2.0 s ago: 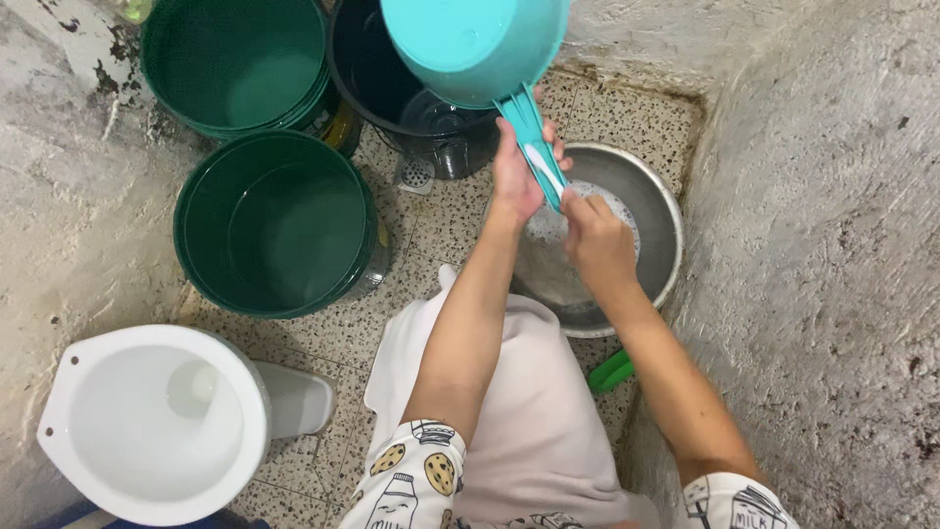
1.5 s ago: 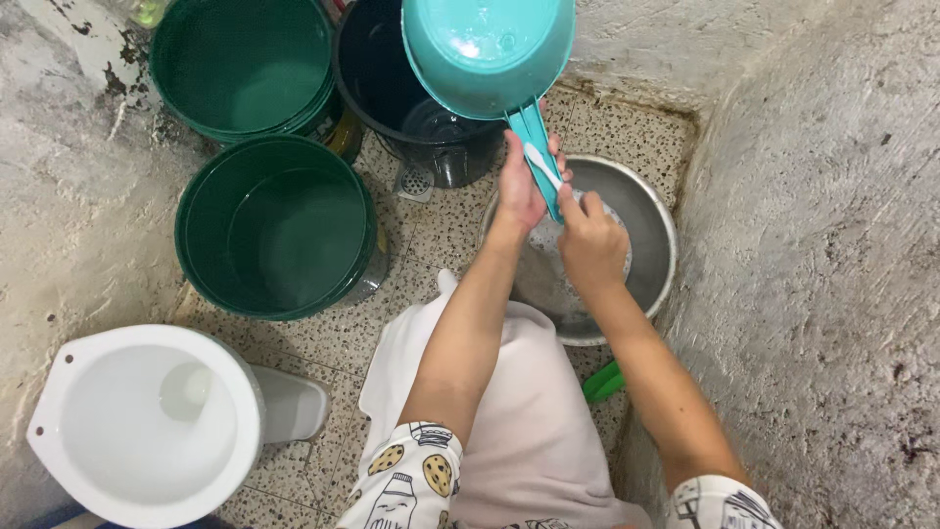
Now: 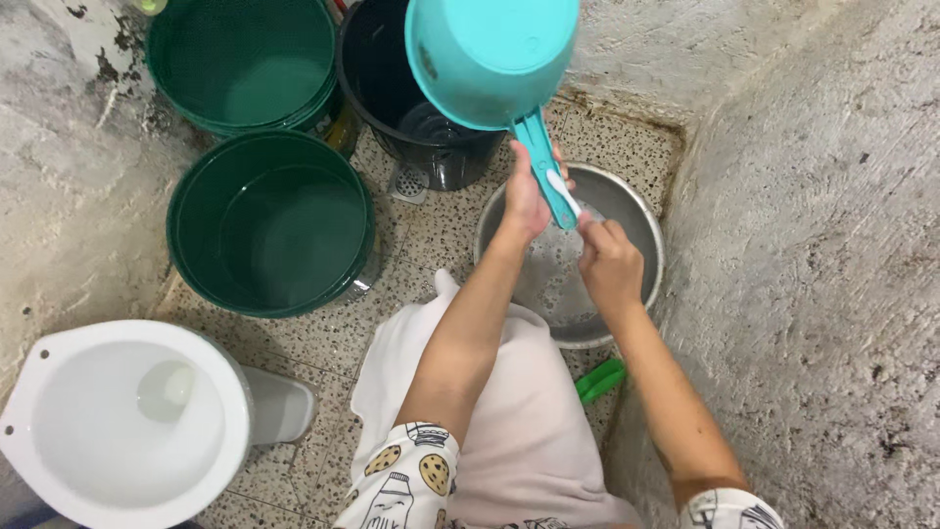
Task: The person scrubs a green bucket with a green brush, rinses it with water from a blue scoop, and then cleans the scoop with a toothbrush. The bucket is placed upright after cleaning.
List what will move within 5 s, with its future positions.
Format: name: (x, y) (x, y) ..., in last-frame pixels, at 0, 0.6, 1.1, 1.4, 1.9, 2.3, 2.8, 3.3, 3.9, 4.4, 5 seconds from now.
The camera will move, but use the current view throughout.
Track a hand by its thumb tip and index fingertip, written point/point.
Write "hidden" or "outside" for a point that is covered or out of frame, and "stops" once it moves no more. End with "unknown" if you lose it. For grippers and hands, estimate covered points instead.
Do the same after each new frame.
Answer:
turquoise plastic water scoop: (496, 71) (497, 70) (471, 62) (459, 70) (461, 78) (471, 74) (444, 85) (495, 74) (542, 71) (551, 63) (582, 67)
white and green toothbrush: (573, 206) (560, 201) (563, 229) (560, 211) (564, 232) (581, 223) (570, 228) (558, 205) (565, 190) (565, 187) (575, 168)
left hand: (513, 143)/(558, 156) (503, 135)/(550, 131) (487, 135)/(531, 136) (484, 139)/(520, 115) (483, 138)/(534, 136) (486, 139)/(532, 141) (478, 149)/(528, 146) (506, 145)/(555, 138) (527, 147)/(567, 144) (530, 147)/(564, 145) (542, 151)/(570, 151)
right hand: (584, 226)/(577, 218) (569, 225)/(567, 220) (577, 249)/(571, 246) (572, 238)/(568, 230) (570, 244)/(568, 238) (606, 234)/(589, 230) (581, 245)/(578, 237) (572, 242)/(562, 206) (577, 239)/(573, 195) (575, 231)/(572, 194) (577, 209)/(578, 174)

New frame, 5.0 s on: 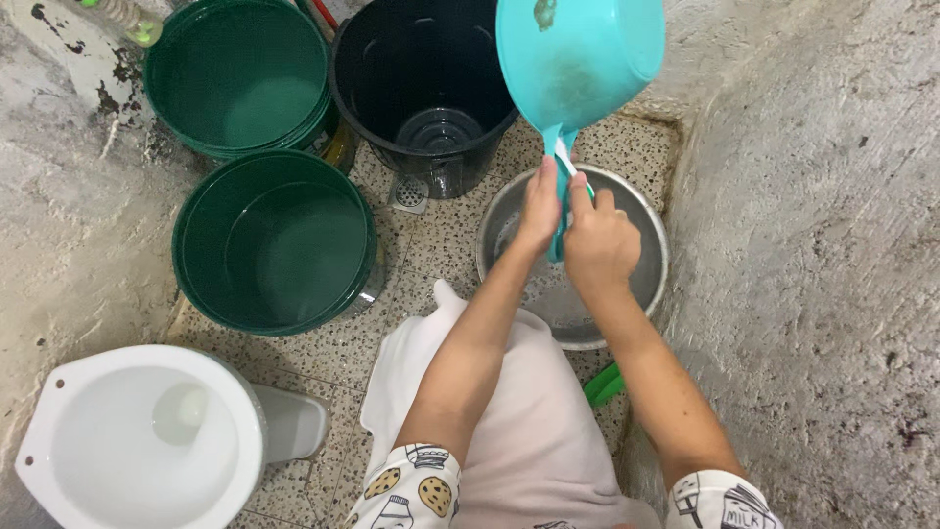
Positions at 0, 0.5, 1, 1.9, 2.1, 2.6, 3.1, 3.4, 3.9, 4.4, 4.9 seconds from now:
turquoise plastic water scoop: (576, 71) (571, 77) (555, 72) (573, 75) (564, 76) (553, 77) (560, 81) (586, 88) (584, 92) (594, 102) (605, 107)
white and green toothbrush: (574, 173) (576, 180) (587, 195) (580, 185) (573, 230) (567, 223) (594, 256) (626, 280) (598, 286) (591, 267) (591, 267)
left hand: (540, 157)/(569, 154) (541, 159)/(569, 157) (533, 156)/(567, 157) (540, 161)/(576, 163) (535, 158)/(573, 158) (534, 161)/(573, 158) (530, 154)/(561, 179) (538, 152)/(562, 177) (537, 153)/(555, 173) (544, 155)/(570, 182) (548, 158)/(578, 183)
right hand: (579, 214)/(578, 180) (580, 222)/(579, 186) (588, 224)/(588, 207) (579, 215)/(574, 206) (576, 268)/(571, 241) (572, 253)/(566, 230) (602, 287)/(596, 271) (610, 295)/(620, 272) (572, 300)/(590, 291) (564, 315)/(597, 288) (565, 322)/(595, 301)

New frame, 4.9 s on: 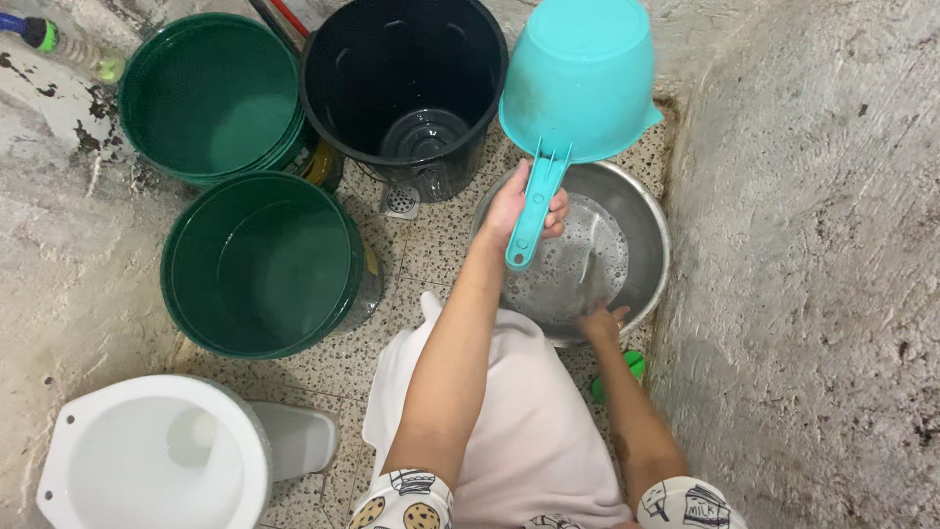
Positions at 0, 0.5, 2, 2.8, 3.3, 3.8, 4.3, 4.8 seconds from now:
turquoise plastic water scoop: (576, 96) (587, 152) (607, 117) (587, 131) (560, 143) (561, 157) (551, 220) (554, 266)
left hand: (525, 157)/(558, 180) (554, 184)/(561, 214) (528, 196)/(561, 184) (532, 201)/(553, 194) (517, 209)/(525, 172) (532, 213)/(539, 199) (541, 252)/(532, 249) (545, 241)/(538, 212)
right hand: (574, 313)/(604, 287) (589, 326)/(620, 304) (587, 329)/(614, 306) (597, 336)/(609, 324) (581, 288)/(589, 281) (570, 319)/(575, 312) (595, 375)/(600, 350) (644, 477)/(660, 434)

